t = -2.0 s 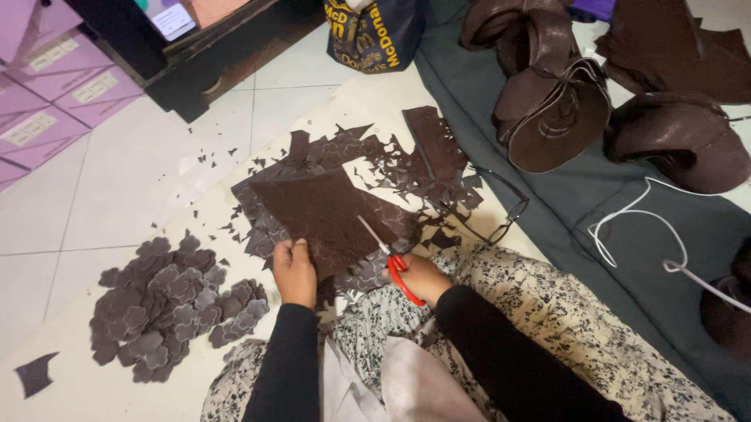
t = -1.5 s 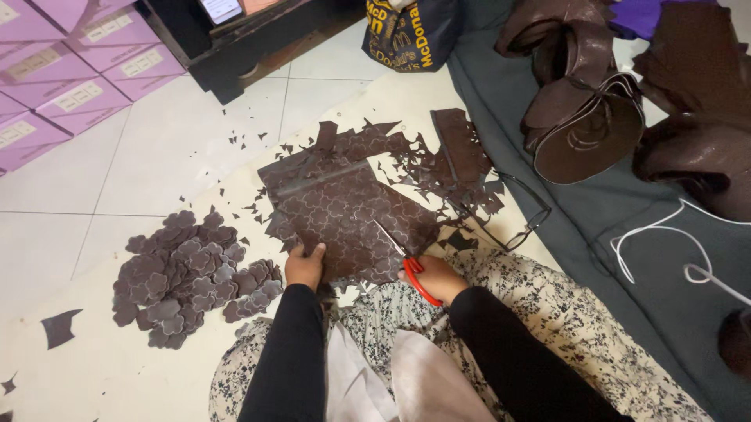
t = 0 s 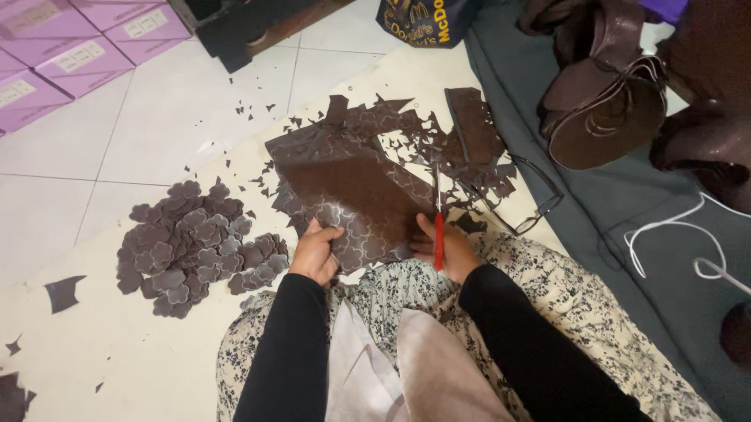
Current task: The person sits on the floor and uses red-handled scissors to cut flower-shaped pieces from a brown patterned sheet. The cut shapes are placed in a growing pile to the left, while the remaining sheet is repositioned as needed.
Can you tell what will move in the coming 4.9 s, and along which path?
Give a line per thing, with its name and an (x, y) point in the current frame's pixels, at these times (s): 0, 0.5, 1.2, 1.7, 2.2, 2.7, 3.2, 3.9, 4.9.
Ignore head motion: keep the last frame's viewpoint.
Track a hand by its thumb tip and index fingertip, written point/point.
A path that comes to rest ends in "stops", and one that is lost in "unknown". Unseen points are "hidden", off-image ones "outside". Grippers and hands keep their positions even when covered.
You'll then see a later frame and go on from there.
red-handled scissors: (439, 212) (458, 199) (461, 207) (456, 219) (454, 219) (450, 227) (446, 232) (451, 224) (465, 204)
large brown flower-patterned sheet: (356, 211) (373, 231) (390, 206) (397, 206) (394, 206) (404, 209) (407, 212) (395, 209) (405, 212)
small brown strip with two flower outlines: (383, 117) (383, 117) (383, 117) (383, 117) (383, 117) (387, 113) (380, 123) (358, 132) (380, 179)
left hand: (348, 217)/(343, 193) (340, 213)/(344, 213) (341, 169)/(325, 143) (372, 145)/(342, 118) (359, 146)/(344, 122) (387, 128)/(373, 88) (386, 132)/(371, 119) (375, 143)/(350, 123) (377, 190)/(363, 172)
right hand: (416, 207)/(415, 215) (431, 216)/(439, 206) (429, 220)/(442, 215) (427, 237)/(439, 232) (425, 233)/(436, 229) (423, 245)/(434, 241) (419, 251)/(431, 246) (424, 241)/(434, 236) (431, 214)/(443, 209)

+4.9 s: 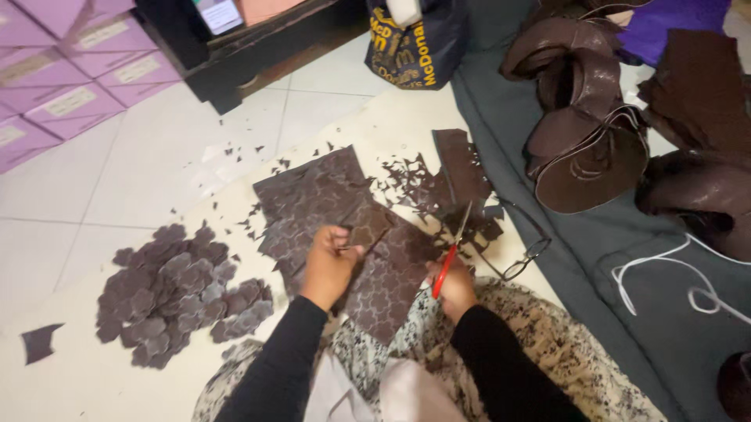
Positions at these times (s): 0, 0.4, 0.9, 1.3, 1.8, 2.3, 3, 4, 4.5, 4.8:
red-handled scissors: (455, 244) (447, 236) (442, 239) (420, 245) (423, 253) (450, 221) (382, 294) (389, 297) stops
large brown flower-patterned sheet: (387, 270) (377, 333) stops
small brown strip with two flower outlines: (367, 225) (360, 241) (372, 251) (361, 265) (356, 260) (360, 256) (336, 257) (344, 265) (333, 262) (327, 257)
left hand: (366, 234)/(351, 216) (361, 264)/(354, 248) (359, 257)/(363, 250) (338, 254)/(343, 260) (362, 263)/(348, 269) (365, 249)/(355, 244) (334, 264)/(321, 258) (342, 273)/(330, 263) (329, 266)/(318, 258) (321, 264)/(312, 249)
right hand: (421, 254)/(434, 248) (422, 239)/(431, 237) (407, 260)/(421, 257) (394, 265)/(402, 267) (392, 273)/(397, 271) (403, 254)/(417, 250) (368, 318)/(361, 318) (382, 305)/(351, 304) (379, 308)/(377, 326) (382, 308)/(381, 322)

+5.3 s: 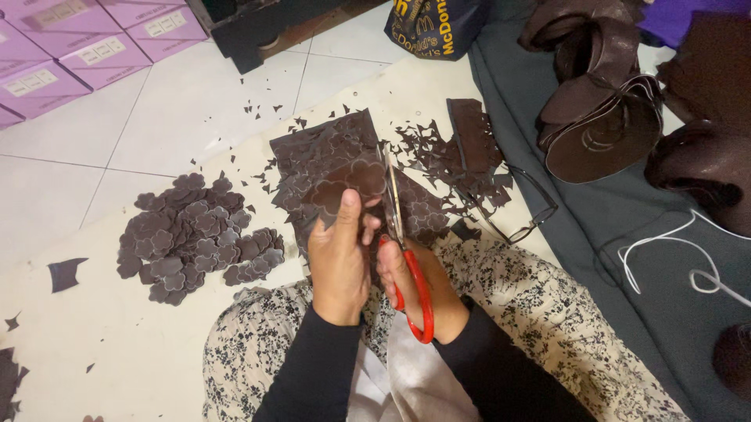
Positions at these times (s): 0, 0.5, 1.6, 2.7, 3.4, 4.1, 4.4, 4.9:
small brown strip with two flower outlines: (345, 189) (331, 192) (325, 192) (353, 201) (355, 203) (336, 205) (338, 208) (322, 205)
left hand: (349, 196)/(363, 195) (360, 201)/(357, 190) (355, 206)/(364, 205) (370, 207)/(372, 198) (369, 208)/(374, 202) (355, 215)/(351, 212) (369, 218)/(361, 205) (353, 206)/(345, 194)
right hand: (391, 248)/(386, 275) (385, 253)/(382, 274) (390, 256)/(393, 275) (397, 246)/(391, 265) (399, 243)/(389, 264) (397, 259)/(397, 272) (384, 267)/(387, 272) (380, 268)/(379, 275)

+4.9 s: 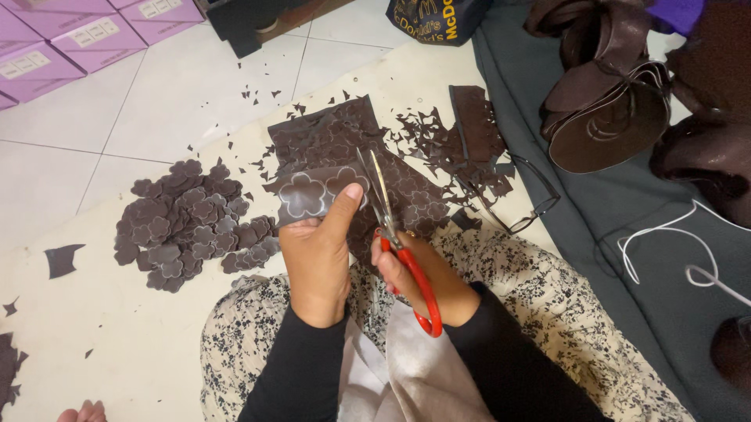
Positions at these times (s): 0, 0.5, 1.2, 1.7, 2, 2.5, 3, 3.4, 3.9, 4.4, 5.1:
small brown strip with two flower outlines: (322, 192) (326, 198) (322, 199) (310, 182) (323, 180) (322, 177) (319, 172) (326, 183) (339, 189) (323, 175) (328, 169)
left hand: (353, 193)/(345, 182) (360, 195)/(354, 189) (356, 195)/(356, 192) (338, 190)/(330, 184) (353, 191)/(345, 182) (351, 196)/(342, 179) (348, 198)/(336, 176) (353, 200)/(351, 185) (366, 193)/(367, 180) (345, 191)/(347, 181) (345, 190)/(353, 184)
right hand: (380, 257)/(379, 264) (375, 257)/(384, 261) (383, 251)/(396, 269) stops

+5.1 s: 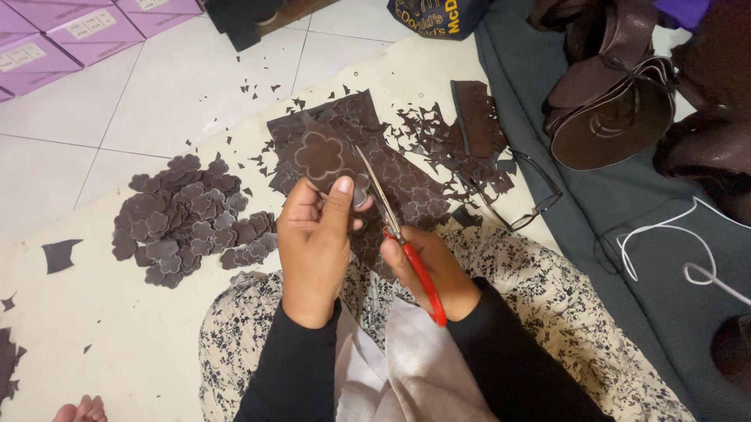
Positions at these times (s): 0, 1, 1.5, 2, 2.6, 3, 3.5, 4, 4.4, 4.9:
small brown strip with two flower outlines: (327, 163) (355, 157) (356, 155) (353, 158) (360, 166) (361, 162) (353, 162) (356, 172) (363, 164) (369, 172)
left hand: (344, 184)/(352, 178) (350, 190)/(343, 155) (353, 189)/(345, 155) (345, 191)/(338, 149) (353, 196)/(357, 192) (365, 192)/(365, 193) (356, 188)/(362, 186) (346, 199)/(351, 198) (358, 192)/(365, 186) (357, 196)/(363, 196)
right hand: (385, 243)/(394, 263) (380, 258)/(384, 266) (385, 250)/(385, 265) (384, 256)/(395, 267) (383, 257)/(387, 264) (386, 243)/(389, 257) (383, 247)/(386, 258) (385, 254)/(397, 268) stops

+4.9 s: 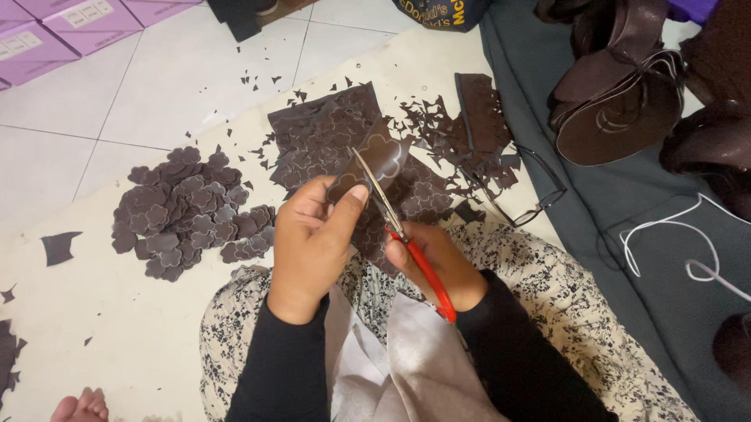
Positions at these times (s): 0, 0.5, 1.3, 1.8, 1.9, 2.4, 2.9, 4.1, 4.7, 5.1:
small brown strip with two flower outlines: (372, 166) (380, 161) (380, 182) (386, 188) (386, 189) (384, 193) (387, 194) (388, 180) (394, 180) (391, 192)
left hand: (359, 191)/(365, 191) (357, 183)/(371, 178) (352, 193)/(364, 193) (362, 188)/(374, 193) (361, 191)/(371, 198) (358, 191)/(368, 198) (363, 194)/(375, 196) (364, 184)/(381, 188) (369, 189)/(384, 193) (358, 188)/(370, 188)

